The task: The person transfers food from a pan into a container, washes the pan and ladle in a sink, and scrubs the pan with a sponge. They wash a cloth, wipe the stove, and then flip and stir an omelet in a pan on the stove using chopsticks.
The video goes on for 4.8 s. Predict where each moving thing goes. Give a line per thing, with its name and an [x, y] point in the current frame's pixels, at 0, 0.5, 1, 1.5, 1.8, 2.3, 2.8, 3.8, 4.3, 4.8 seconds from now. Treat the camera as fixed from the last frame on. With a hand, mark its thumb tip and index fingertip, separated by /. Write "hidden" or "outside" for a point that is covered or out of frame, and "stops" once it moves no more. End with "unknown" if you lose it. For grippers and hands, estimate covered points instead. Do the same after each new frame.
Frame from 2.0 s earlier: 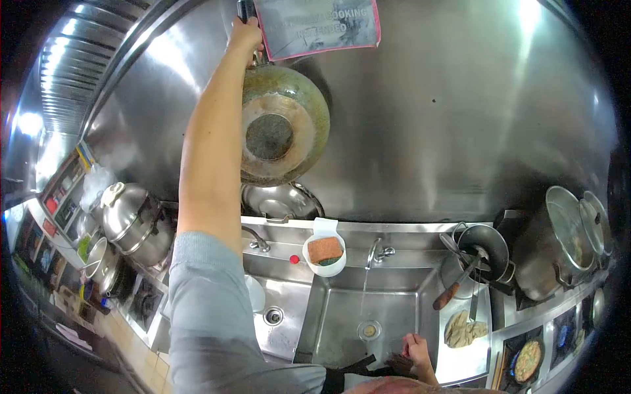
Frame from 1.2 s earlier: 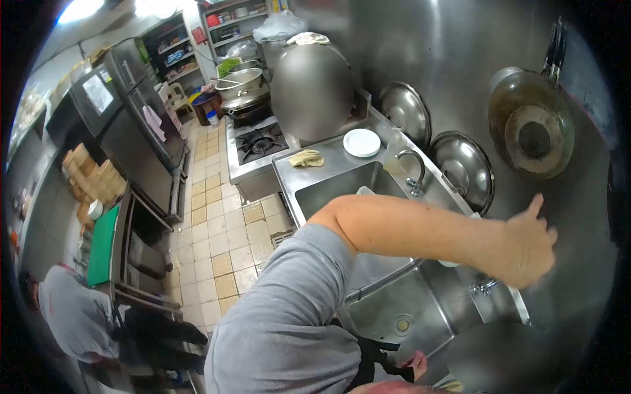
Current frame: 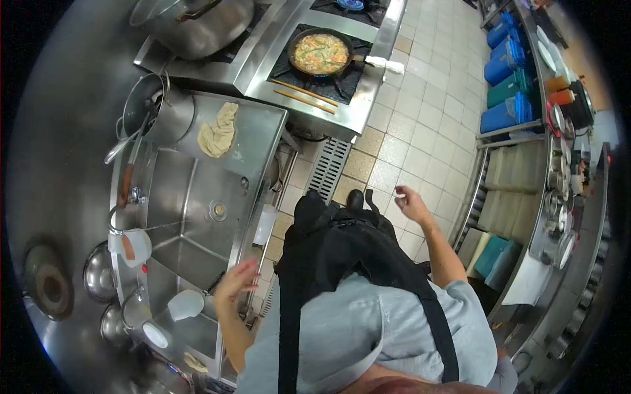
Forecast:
black frying pan with white-wrapped handle: [320, 54] [320, 54] [323, 51] [324, 48] [303, 83] [273, 116] [208, 11] [250, 35] [274, 80] [263, 29]
vegetable omelet: [320, 54] [320, 54] [322, 51] [324, 47] [303, 84] [270, 122] [201, 9] [248, 39] [272, 75] [250, 24]
left hand: [253, 267]/[254, 261] [259, 256]/[259, 256] [337, 286]/[335, 287] [395, 290]/[390, 291] [384, 295]/[380, 294] [344, 322]/[340, 321] [361, 328]/[357, 328] [336, 314]/[329, 316] [350, 312]/[342, 313] [344, 313]/[335, 314]
right hand: [397, 199]/[397, 189] [398, 104]/[400, 91] [376, 67]/[376, 67] [358, 79]/[361, 79] [357, 116]/[360, 116] [334, 160]/[335, 156] [271, 87]/[276, 86] [311, 105]/[318, 106] [324, 127]/[327, 127] [326, 113]/[334, 114]

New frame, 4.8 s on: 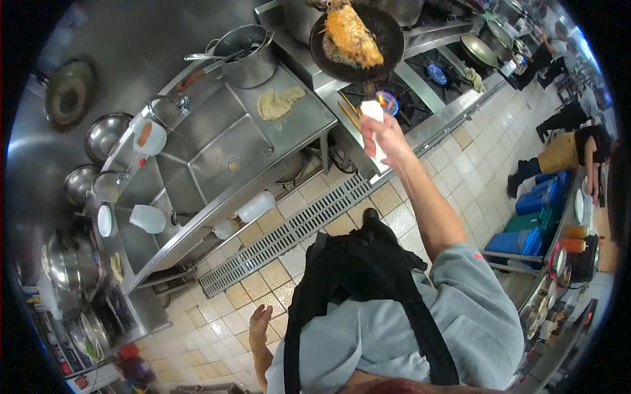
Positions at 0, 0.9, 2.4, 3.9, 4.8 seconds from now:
black frying pan with white-wrapped handle: [357, 43] [372, 111] [391, 94] stops
vegetable omelet: [351, 34] [370, 112] [389, 93] [398, 92] [398, 92]
long wooden chopstick: [349, 116] [349, 116] [349, 116] [362, 120] [402, 89]
long wooden chopstick: [351, 105] [351, 105] [351, 105] [369, 115] [418, 72]
left hand: [271, 308]/[263, 306] [274, 295]/[266, 290] [364, 135]/[352, 136] [366, 144]/[360, 143] [399, 112]/[397, 107]
right hand: [362, 118]/[367, 122] [385, 167]/[388, 168] [408, 133]/[410, 136] [435, 119]/[430, 119] [425, 100]/[420, 102]

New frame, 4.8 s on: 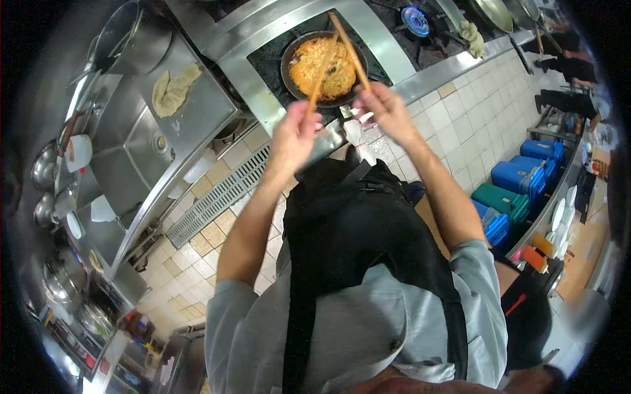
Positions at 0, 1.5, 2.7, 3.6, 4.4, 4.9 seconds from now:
long wooden chopstick: [321, 76] [312, 88] [290, 76] [311, 58] [283, 64] [298, 66]
long wooden chopstick: [350, 53] [354, 84] [336, 79] [365, 63] [379, 69] [311, 57]
left hand: [311, 117]/[312, 104] [286, 107]/[294, 97] [269, 91]/[269, 90] [292, 74]/[291, 72] [294, 93]/[297, 93] [288, 90]/[277, 83]
right hand: [361, 96]/[355, 94] [388, 102]/[372, 86] [370, 97]/[353, 83] [392, 86]/[378, 70] [391, 96]/[388, 90] [333, 95]/[323, 97]

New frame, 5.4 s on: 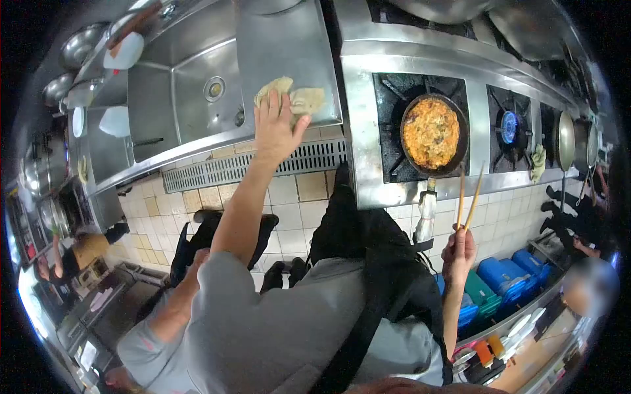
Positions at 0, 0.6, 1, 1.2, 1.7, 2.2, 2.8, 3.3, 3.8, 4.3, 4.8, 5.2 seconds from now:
long wooden chopstick: [460, 201] [471, 202] [477, 211] [472, 221] [486, 229] [512, 241] [519, 236] [536, 228] [530, 224] [532, 223] [546, 226] [542, 222]
long wooden chopstick: [474, 201] [481, 204] [486, 213] [481, 224] [495, 230] [516, 244] [523, 238] [540, 229] [533, 225] [535, 223] [549, 226] [545, 222]
beige cleaning cloth: [290, 98] [323, 88] [363, 87] [380, 66] [372, 145] [391, 182] [429, 182] [495, 177] [480, 70] [470, 103] [481, 164] [502, 105]
left hand: [296, 108]/[284, 89] [324, 104]/[332, 88] [359, 99]/[362, 77] [385, 83]/[386, 64] [379, 177]/[384, 159] [404, 212]/[412, 198] [440, 207]/[449, 194] [504, 192]/[511, 182] [500, 90]/[498, 75] [493, 126]/[494, 114] [503, 193]/[506, 182] [538, 131]/[534, 120]
right hand: [463, 230]/[455, 226] [467, 231]/[460, 227] [473, 237]/[465, 234] [469, 248]/[461, 245] [485, 251]/[478, 249] [505, 259]/[500, 257] [513, 253]/[508, 255] [532, 242]/[529, 245] [527, 241]/[524, 246] [529, 239]/[526, 243] [543, 238]/[540, 242] [541, 236]/[538, 240]

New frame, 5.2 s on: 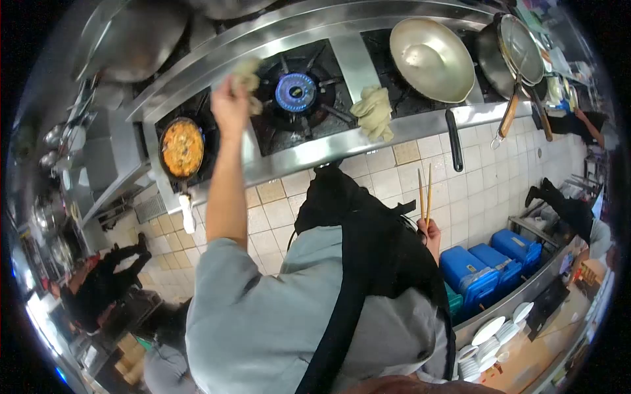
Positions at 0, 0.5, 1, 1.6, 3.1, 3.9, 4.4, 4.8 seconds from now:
long wooden chopstick: [421, 196] [410, 175] [408, 164] [431, 196] [414, 202] [410, 200] [412, 201] [397, 183]
long wooden chopstick: [429, 195] [419, 173] [417, 162] [438, 194] [423, 201] [420, 200] [420, 199] [405, 179]
beige cleaning cloth: [246, 81] [282, 49] [365, 52] [363, 64] [363, 64] [368, 68] [350, 141] [243, 163]
pale green cleaning cloth: [374, 113] [374, 113] [374, 113] [374, 113] [396, 98] [350, 29] [352, 169] [247, 172]
left hand: [246, 85]/[237, 78] [304, 43]/[306, 38] [366, 65]/[380, 58] [323, 191]/[323, 189] [394, 126]/[402, 113] [376, 65]/[362, 36] [341, 167]/[351, 145] [235, 176]/[230, 153]
right hand: [422, 219]/[420, 226] [410, 197]/[409, 208] [410, 185]/[409, 195] [430, 218]/[428, 225] [414, 224]/[413, 234] [409, 221]/[407, 230] [413, 224]/[411, 230] [404, 205]/[407, 212]

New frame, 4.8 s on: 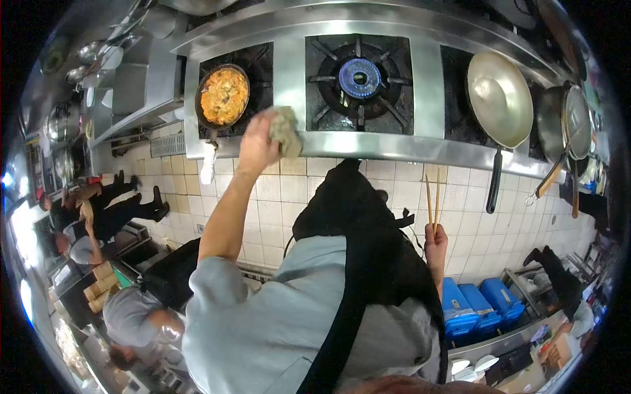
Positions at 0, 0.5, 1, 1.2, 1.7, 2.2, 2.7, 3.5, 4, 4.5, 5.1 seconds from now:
long wooden chopstick: [429, 202] [441, 186] [435, 187] [434, 188] [449, 172] [454, 177] [456, 169] [288, 146] [280, 127] [284, 102] [279, 86]
long wooden chopstick: [437, 201] [450, 184] [444, 189] [444, 190] [458, 174] [464, 179] [465, 167] [291, 144] [284, 126] [286, 103] [282, 86]
beige cleaning cloth: [284, 130] [285, 55] [399, 42] [446, 49] [274, 3] [444, 81] [435, 102] [429, 100] stops
pale green cleaning cloth: [288, 141] [276, 49] [276, 31] [276, 24] [277, 4] [441, 95] [440, 118] [428, 120] stops
left hand: [274, 141]/[277, 117] [282, 58]/[267, 44] [401, 35]/[397, 30] [438, 39]/[441, 32] [289, 6]/outside [442, 63]/[428, 43] [430, 119]/[423, 94] [280, 140]/[292, 138] [281, 130]/[293, 129] [289, 105]/[282, 100] [285, 107]/[277, 100]
right hand: [428, 225]/[428, 233] [438, 209]/[436, 217] [429, 210]/[424, 222] [428, 211]/[423, 221] [442, 195]/[438, 206] [448, 201]/[445, 213] [455, 198]/[453, 205] [327, 183]/[328, 185] [311, 173]/[311, 179] [357, 182]/[355, 185] [388, 208]/[383, 210]

